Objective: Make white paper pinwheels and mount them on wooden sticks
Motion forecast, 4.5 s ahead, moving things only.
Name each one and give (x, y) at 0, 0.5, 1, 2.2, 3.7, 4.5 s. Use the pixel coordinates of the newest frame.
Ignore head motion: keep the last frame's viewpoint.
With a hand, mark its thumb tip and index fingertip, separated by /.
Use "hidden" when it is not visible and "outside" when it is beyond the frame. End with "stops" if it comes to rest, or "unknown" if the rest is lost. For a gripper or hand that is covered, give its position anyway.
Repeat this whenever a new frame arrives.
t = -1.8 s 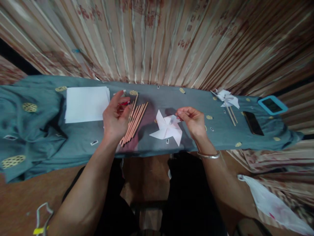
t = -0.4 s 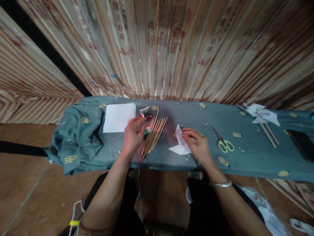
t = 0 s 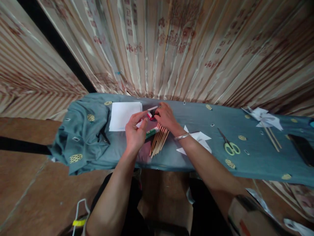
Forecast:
left hand: (147, 119)/(148, 113) (145, 119)/(146, 114) (145, 120)/(146, 115) (145, 120)/(147, 115) (207, 159)/(209, 157) (197, 146)/(192, 137)
right hand: (156, 115)/(154, 115) (154, 113)/(154, 112) (155, 113)/(155, 112) (157, 112)/(155, 114) (209, 158)/(209, 158) (224, 153)/(223, 154)

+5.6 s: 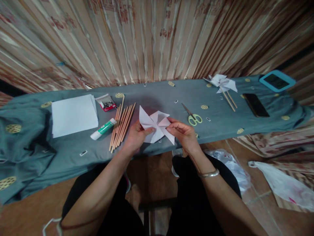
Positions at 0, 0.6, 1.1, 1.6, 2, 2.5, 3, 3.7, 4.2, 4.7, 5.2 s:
metal thumbtack: (166, 128) (160, 130) (160, 130) (160, 130) (159, 130) (160, 130) stops
left hand: (156, 129)/(153, 122) (159, 129)/(152, 115) (159, 131)/(152, 115) (159, 131)/(152, 115) (160, 132)/(153, 116) (160, 131)/(151, 116) (161, 131)/(152, 116) (159, 133)/(156, 132) stops
right hand: (167, 129)/(168, 129) (164, 132)/(161, 133) (163, 132)/(161, 132) (163, 132)/(161, 133) (163, 132)/(161, 133) (161, 131)/(163, 125) (160, 132)/(175, 113) (160, 132)/(167, 116) (160, 133)/(165, 120) (160, 133)/(165, 123) (159, 133)/(164, 125)

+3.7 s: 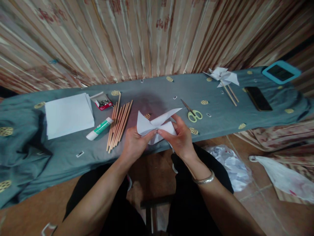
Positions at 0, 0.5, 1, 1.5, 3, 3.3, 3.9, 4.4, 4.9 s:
white paper pinwheel: (156, 127) (157, 128) (157, 129) (157, 129) (164, 132) (164, 135) (170, 139) (180, 158) (178, 161)
wooden stick: hidden hidden hidden hidden hidden hidden (159, 123) (164, 137) (166, 143)
left hand: (157, 131)/(154, 131) (157, 131)/(153, 130) (157, 132)/(152, 133) (156, 132)/(153, 130) (128, 115)/(128, 111) (129, 114)/(129, 113) (154, 132)/(155, 129) (156, 148)/(159, 146) (159, 151)/(161, 148)
right hand: (157, 131)/(165, 114) (157, 132)/(163, 118) (157, 131)/(163, 121) (157, 132)/(162, 123) (167, 134)/(171, 122) (166, 136)/(170, 123) (176, 141)/(185, 116) (190, 151)/(234, 125) (188, 152)/(220, 131)

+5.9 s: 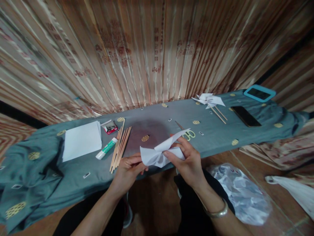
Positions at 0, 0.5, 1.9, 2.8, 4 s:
white paper pinwheel: (162, 152) (163, 152) (145, 131) (152, 128) (137, 109)
wooden stick: hidden hidden (132, 149) (138, 146) (134, 139)
left hand: (148, 163)/(149, 171) (152, 164)/(147, 172) (129, 156)/(132, 152) (136, 154)/(138, 151) (136, 144)/(137, 138)
right hand: (164, 152)/(169, 137) (164, 152)/(169, 136) (148, 133)/(153, 116) (154, 129)/(157, 121) (157, 125)/(154, 120)

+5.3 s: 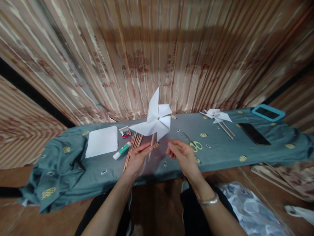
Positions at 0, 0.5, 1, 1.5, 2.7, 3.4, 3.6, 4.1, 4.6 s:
white paper pinwheel: (157, 119) (160, 122) (157, 121) (157, 202) (157, 202) (157, 202) (156, 203) (152, 206) (167, 192)
wooden stick: (152, 143) (154, 145) (151, 146) (157, 142) (144, 131) (139, 133) (137, 134) (133, 135) (156, 149)
left hand: (154, 147)/(153, 143) (155, 149)/(154, 145) (154, 148)/(154, 143) (160, 150)/(158, 147) (146, 146)/(146, 144) unknown
right hand: (168, 142)/(167, 142) (168, 141)/(169, 135) (159, 150)/(157, 149) (170, 139)/(171, 135) (155, 199)/(155, 202) unknown

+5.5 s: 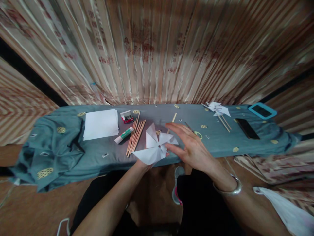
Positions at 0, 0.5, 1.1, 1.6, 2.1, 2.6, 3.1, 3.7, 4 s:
white paper pinwheel: (157, 146) (160, 153) (160, 152) (184, 120) (166, 142) (171, 150) (184, 145) (191, 143) (190, 144)
wooden stick: (172, 123) (169, 123) (167, 123) (153, 113) (165, 123) (163, 125) (166, 136) (168, 138) (167, 140)
right hand: (166, 146)/(162, 127) (166, 156)/(157, 131) (166, 155)/(169, 128) (189, 128)/(213, 98) (172, 146)/(179, 126) (177, 147)/(170, 144) (188, 144)/(184, 137) (194, 142)/(189, 133) (190, 143)/(190, 134)

